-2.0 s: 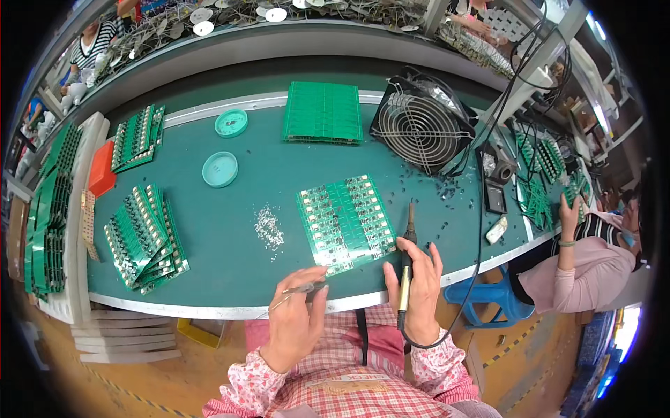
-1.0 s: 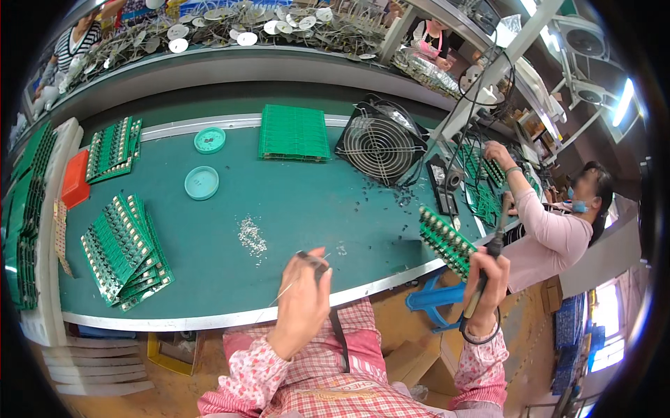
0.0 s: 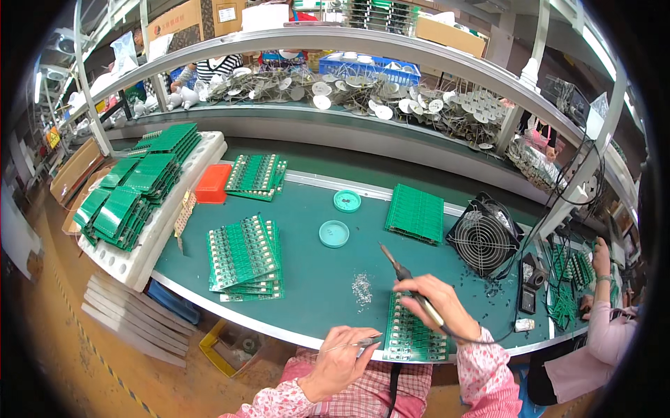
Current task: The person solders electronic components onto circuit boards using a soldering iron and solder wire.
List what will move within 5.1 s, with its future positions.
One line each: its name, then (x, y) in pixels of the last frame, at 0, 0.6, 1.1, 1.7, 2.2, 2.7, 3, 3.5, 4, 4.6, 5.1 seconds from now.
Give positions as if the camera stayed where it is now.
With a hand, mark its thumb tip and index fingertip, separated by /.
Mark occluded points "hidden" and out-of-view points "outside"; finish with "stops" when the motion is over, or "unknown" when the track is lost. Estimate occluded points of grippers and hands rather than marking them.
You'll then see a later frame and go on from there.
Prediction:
soldering iron: (410, 284) (416, 353) (436, 333) (453, 342) (460, 353) (459, 350) (433, 324) (413, 252) (414, 227) (411, 221) (436, 196)
metal tweezers: (364, 342) (384, 380) (323, 324) (313, 321) (355, 350) (352, 330) (285, 297) (180, 246) (208, 298) (321, 306) (317, 309)
solder wire: (335, 348) (357, 364) (299, 330) (301, 324) (337, 350) hidden hidden hidden hidden (300, 311) (296, 314)
green circuit board panel: (417, 328) (418, 323) (409, 333) (411, 334) (414, 332) (404, 324) (341, 289) (229, 250) (239, 247) stops
left hand: (374, 346)/(374, 336) (362, 378)/(384, 367) (336, 329)/(336, 322) (331, 327)/(334, 317) (370, 364)/(373, 354) (374, 351)/(377, 341) (311, 309)/(310, 299) (200, 251)/(201, 248) (234, 288)/(231, 277) (337, 313)/(337, 304) (334, 313)/(333, 303)
right hand: (403, 307)/(398, 292) (414, 373)/(411, 363) (417, 354)/(426, 334) (422, 364)/(440, 342) (435, 365)/(450, 355) (439, 356)/(457, 348) (413, 336)/(426, 318) (407, 274)/(406, 255) (416, 245)/(407, 227) (415, 238)/(404, 220) (436, 218)/(424, 192)

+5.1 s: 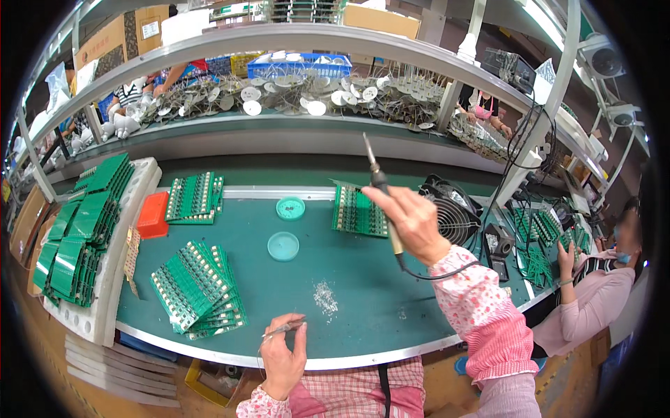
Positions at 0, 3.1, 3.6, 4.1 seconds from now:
soldering iron: (382, 188) (420, 322) (430, 322) (428, 327)
metal tweezers: (285, 328) (323, 324) (330, 320) (335, 319)
solder wire: (265, 339) (302, 333) (307, 330) (311, 328)
left hand: (303, 328)/(299, 319) (331, 325)/(335, 320) (341, 322)/(343, 317) (344, 321)/(345, 316)
right hand: (386, 211)/(368, 187) (403, 344)/(409, 322) (414, 338)/(421, 319) (418, 337)/(423, 324)

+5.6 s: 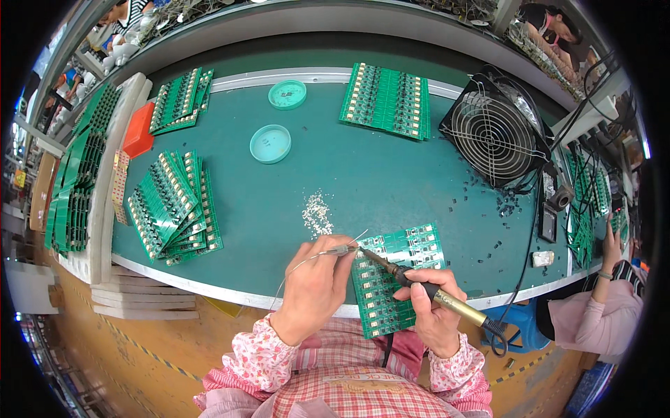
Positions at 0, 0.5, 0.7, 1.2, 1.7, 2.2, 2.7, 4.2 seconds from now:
soldering iron: (417, 285) (430, 288) (427, 283) (429, 251) (435, 248) (435, 247) (442, 248) (439, 276)
metal tweezers: (338, 250) (338, 248) (335, 249) (287, 242) (298, 252) (299, 252) (323, 248) (350, 240)
solder wire: (298, 263) (299, 263) (298, 262) (260, 256) (266, 264) (268, 264) (289, 258) (312, 248)
green circuit board panel: (398, 278) (398, 278) (398, 278) (405, 268) (407, 261) (408, 261) stops
left hand: (348, 256)/(348, 248) (348, 255)/(348, 249) (347, 254)/(346, 249) (309, 245)/(309, 237) (310, 254)/(313, 246) (314, 253)/(319, 244) (336, 250)/(341, 242) (359, 246)/(362, 238)
right hand: (409, 285)/(411, 274) (412, 295)/(416, 284) (408, 296)/(416, 277) (399, 286)/(421, 245) (403, 281)/(428, 242) (404, 280)/(428, 243) (409, 279)/(433, 240) (433, 287)/(439, 273)

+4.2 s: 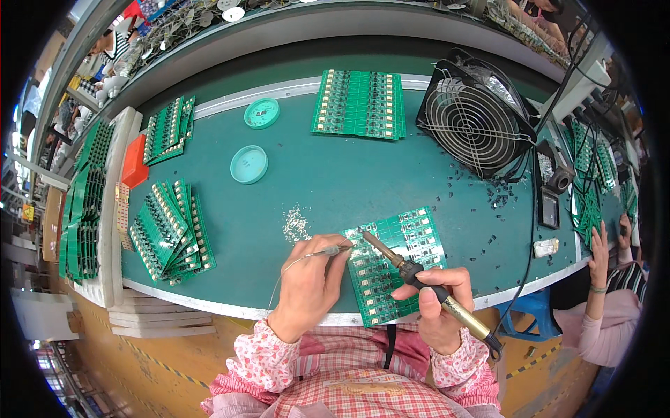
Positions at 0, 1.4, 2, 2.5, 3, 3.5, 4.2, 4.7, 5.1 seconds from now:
metal tweezers: (332, 250) (331, 237) (327, 236) (330, 252) (327, 253) (328, 254) (329, 255) (304, 269) (301, 267)
solder wire: (295, 260) (292, 258) (291, 257) (294, 265) (292, 265) (293, 266) (294, 267) (273, 281) (271, 283)
left hand: (341, 255)/(343, 247) (344, 250)/(341, 244) (340, 250)/(339, 242) (339, 255)/(341, 247) (339, 254)/(341, 246) (341, 256)/(343, 246) (342, 254)/(342, 247) (323, 271)/(322, 260) (320, 270)/(316, 260)
right hand: (414, 293)/(422, 277) (400, 286)/(404, 278) (411, 284)/(413, 278) (403, 286)/(407, 277) (402, 286)/(406, 277) (400, 287)/(403, 278) (410, 285)/(413, 279) (414, 285)/(417, 279) (417, 283)/(419, 277)

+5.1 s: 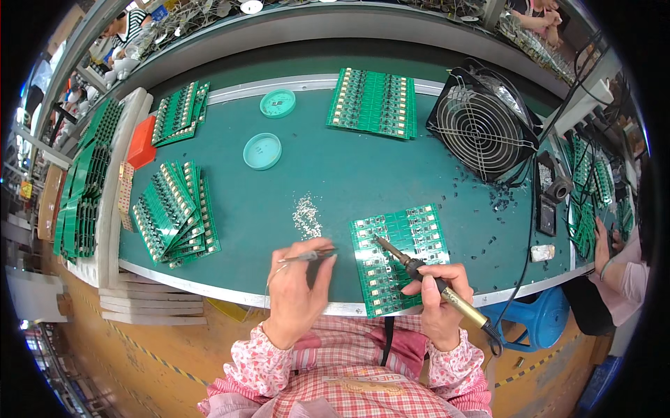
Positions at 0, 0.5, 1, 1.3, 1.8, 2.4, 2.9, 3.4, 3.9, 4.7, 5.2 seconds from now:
metal tweezers: (309, 255) (283, 247) (284, 249) (284, 249) (289, 251) (337, 253) (338, 253) (340, 253) stops
solder wire: (277, 270) (256, 265) (257, 264) (257, 264) (262, 265) (305, 264) stops
left hand: (326, 260)/(324, 249) (302, 248)/(300, 240) (301, 249)/(301, 244) (300, 249)/(300, 244) (309, 251)/(309, 245) (349, 256)/(353, 248) (349, 256)/(353, 247) (349, 257)/(353, 245) (352, 255)/(356, 246) stops
right hand: (422, 277)/(423, 271) (426, 277)/(427, 271) (425, 278)/(428, 271) (425, 278)/(427, 271) (422, 277)/(423, 271) (418, 280)/(421, 274) (421, 291)/(425, 282) (417, 301)/(420, 285) (418, 280)/(419, 276) (410, 289)/(413, 282) (424, 283)/(424, 276)

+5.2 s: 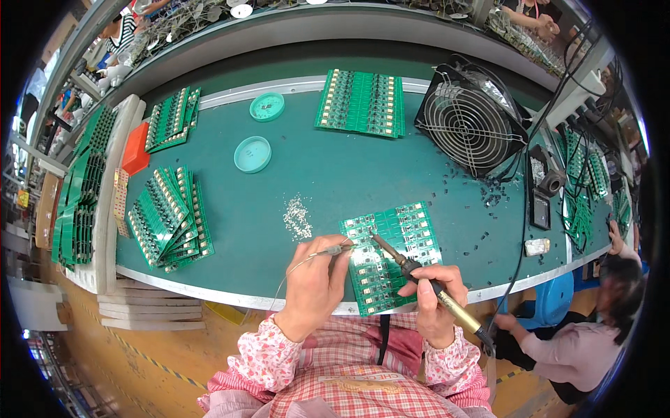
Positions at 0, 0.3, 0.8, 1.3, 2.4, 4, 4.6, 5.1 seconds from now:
soldering iron: (421, 278) (398, 262) (428, 260) (440, 265) (440, 269) (435, 292) (422, 293) (417, 292)
metal tweezers: (334, 250) (341, 288) (319, 284) (261, 250) (300, 264) hidden (337, 262) (339, 262)
solder wire: (300, 262) (298, 288) (282, 289) (240, 264) (272, 276) hidden (302, 273) (305, 273)
left hand: (345, 254)/(346, 246) (340, 284)/(354, 268) (324, 290)/(327, 278) (282, 250)/(279, 243) (314, 261)/(316, 254) unknown
right hand: (415, 281)/(416, 275) (377, 284)/(383, 268) (406, 275)/(411, 269) (423, 272)/(427, 266) (422, 275)/(430, 266) (428, 313)/(430, 297) (410, 297)/(412, 291) (403, 296)/(407, 290)

